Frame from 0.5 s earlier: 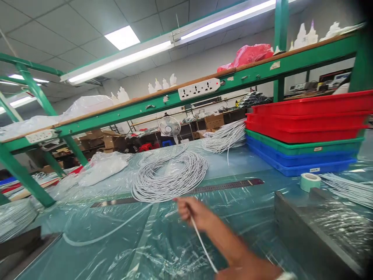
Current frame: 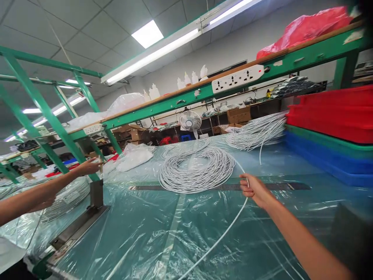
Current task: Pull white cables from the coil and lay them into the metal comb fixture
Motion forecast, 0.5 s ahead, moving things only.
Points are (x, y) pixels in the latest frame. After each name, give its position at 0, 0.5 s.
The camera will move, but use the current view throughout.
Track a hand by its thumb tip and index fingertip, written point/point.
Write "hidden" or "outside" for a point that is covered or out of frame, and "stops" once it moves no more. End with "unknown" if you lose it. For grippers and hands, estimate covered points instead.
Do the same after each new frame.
white cable: (245, 202) (191, 151)
right hand: (240, 174)/(241, 175) (219, 151)/(217, 151)

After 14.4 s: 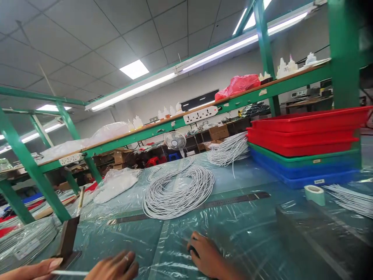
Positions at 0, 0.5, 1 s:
white cable: (73, 273) (208, 238) (244, 248)
left hand: (123, 263)/(133, 267) (256, 231)/(255, 238) (295, 237)/(300, 247)

